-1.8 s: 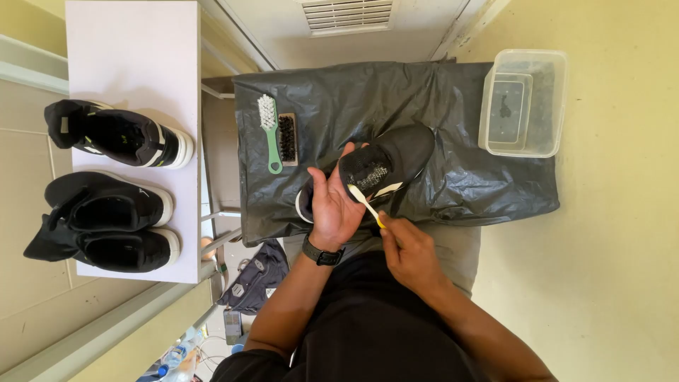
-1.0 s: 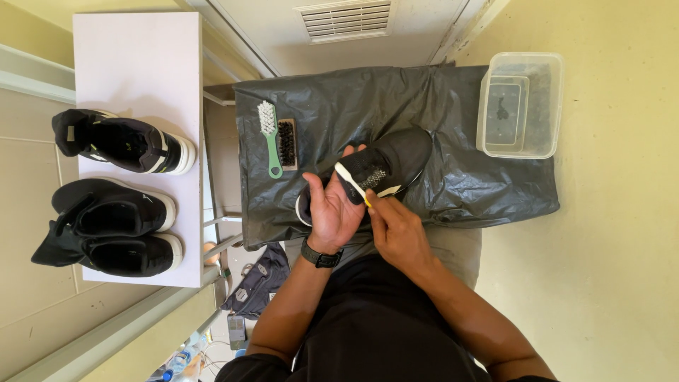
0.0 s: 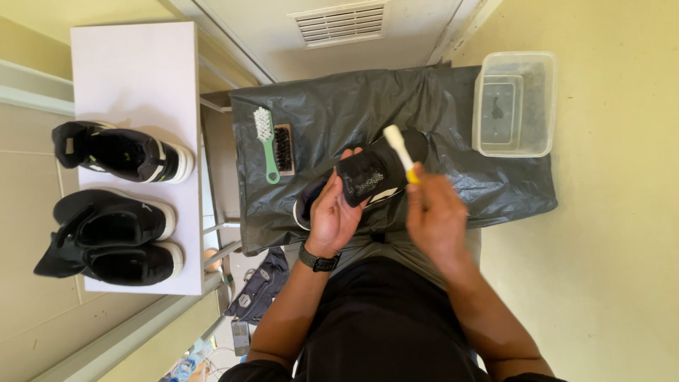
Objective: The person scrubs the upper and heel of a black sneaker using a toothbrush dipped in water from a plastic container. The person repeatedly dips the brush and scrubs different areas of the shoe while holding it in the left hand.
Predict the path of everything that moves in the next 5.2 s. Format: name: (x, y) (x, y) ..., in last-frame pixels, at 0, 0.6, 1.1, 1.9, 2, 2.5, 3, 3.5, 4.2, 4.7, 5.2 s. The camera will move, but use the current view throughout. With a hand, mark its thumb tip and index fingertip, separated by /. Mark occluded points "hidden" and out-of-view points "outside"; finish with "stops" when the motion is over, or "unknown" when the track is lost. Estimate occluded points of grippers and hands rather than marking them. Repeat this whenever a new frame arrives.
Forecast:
white and yellow toothbrush: (406, 160) (503, 96) (500, 96) (360, 178) (357, 180) (372, 209) (359, 173) (369, 210) (355, 181) stops
left hand: (334, 178)/(346, 152) (345, 183)/(350, 154) (353, 200)/(346, 154) (355, 212)/(344, 152) stops
right hand: (415, 186)/(414, 171) (510, 119)/(509, 107) (507, 126)/(509, 106) (374, 197)/(367, 182) (373, 199)/(365, 184) (396, 223)/(382, 213) (376, 191)/(366, 179) (394, 223)/(381, 218) (373, 201)/(361, 188) stops

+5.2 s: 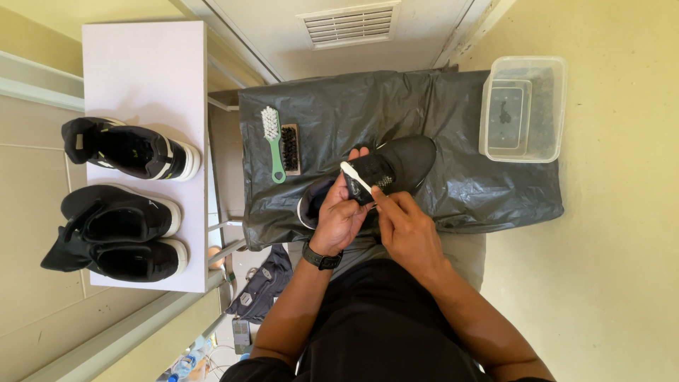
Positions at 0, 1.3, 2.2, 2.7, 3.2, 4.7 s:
white and yellow toothbrush: (364, 184) (522, 126) (472, 143) (388, 205) (386, 207) (396, 196)
left hand: (362, 212)/(354, 152) (375, 185)/(365, 150) (350, 168)/(357, 148) (342, 169)/(356, 150) stops
right hand: (383, 206)/(373, 191) (525, 154)/(532, 138) (478, 170)/(479, 151) (400, 224)/(395, 212) (395, 227)/(390, 218) (409, 217)/(403, 206)

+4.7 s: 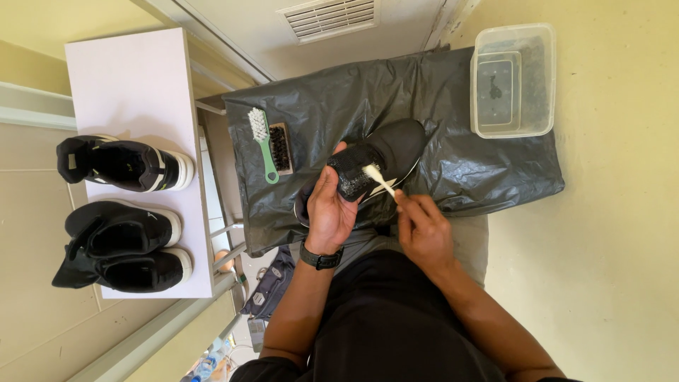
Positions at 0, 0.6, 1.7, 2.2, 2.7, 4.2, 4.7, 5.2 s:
white and yellow toothbrush: (386, 186) (357, 210) (373, 208) (382, 203) (393, 194) (361, 211) (401, 184) (363, 207)
right hand: (401, 206)/(395, 195) (374, 226)/(365, 215) (385, 222)/(379, 214) (399, 217)/(392, 208) (403, 211)/(399, 204) (379, 227)/(369, 216) (413, 203)/(407, 193) (380, 221)/(372, 213)

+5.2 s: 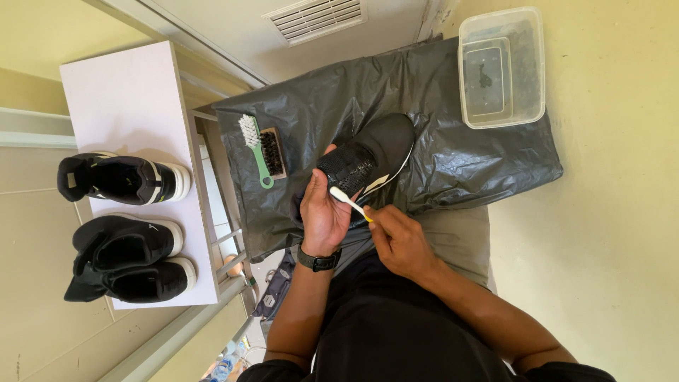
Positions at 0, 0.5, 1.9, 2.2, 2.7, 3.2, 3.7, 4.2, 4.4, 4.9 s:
white and yellow toothbrush: (355, 206) (389, 176) (384, 172) (366, 195) (390, 165) (382, 191) (384, 189) (388, 179) (368, 197) (445, 131)
right hand: (373, 220)/(364, 212) (400, 192)/(394, 181) (397, 190)/(389, 179) (383, 209)/(373, 201) (403, 184)/(395, 174) (395, 209)/(389, 204) (393, 204)/(389, 194) (399, 198)/(394, 189) (382, 216)/(375, 206) (456, 161)/(457, 153)

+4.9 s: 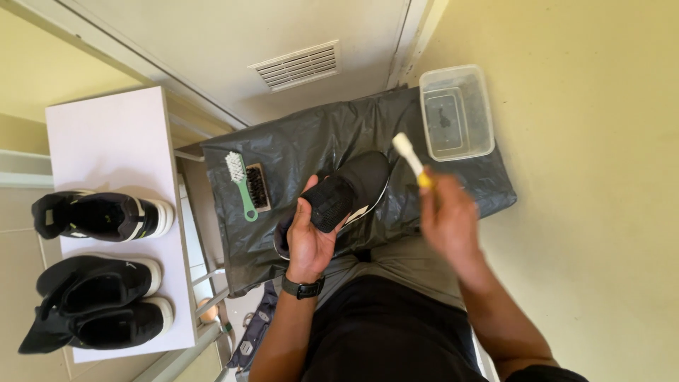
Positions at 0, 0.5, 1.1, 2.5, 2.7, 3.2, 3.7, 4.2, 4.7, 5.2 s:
white and yellow toothbrush: (415, 164) (439, 108) (436, 118) (367, 216) (368, 216) (370, 211) (364, 222) (340, 240) (371, 217) (343, 242)
right hand: (426, 189)/(426, 182) (453, 123)/(451, 121) (451, 143)/(444, 128) (375, 238)/(371, 231) (376, 237)/(371, 225) (375, 229)/(374, 226) (375, 235)/(369, 227) (355, 254)/(346, 244) (384, 234)/(378, 224) (359, 255)/(351, 247)

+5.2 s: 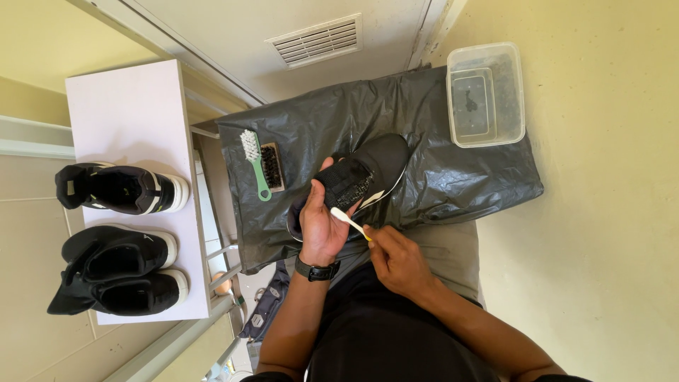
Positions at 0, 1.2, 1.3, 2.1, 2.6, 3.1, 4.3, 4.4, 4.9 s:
white and yellow toothbrush: (355, 225) (356, 223) (364, 218) (350, 222) (377, 195) (361, 209) (368, 195) (360, 200) (367, 190)
right hand: (371, 239)/(363, 231) (374, 236)/(364, 229) (380, 232)/(373, 225) (366, 235)/(357, 228) (392, 214)/(384, 204) (375, 226)/(367, 216) (380, 211)/(372, 201) (374, 216)/(365, 207) (380, 208)/(374, 196)

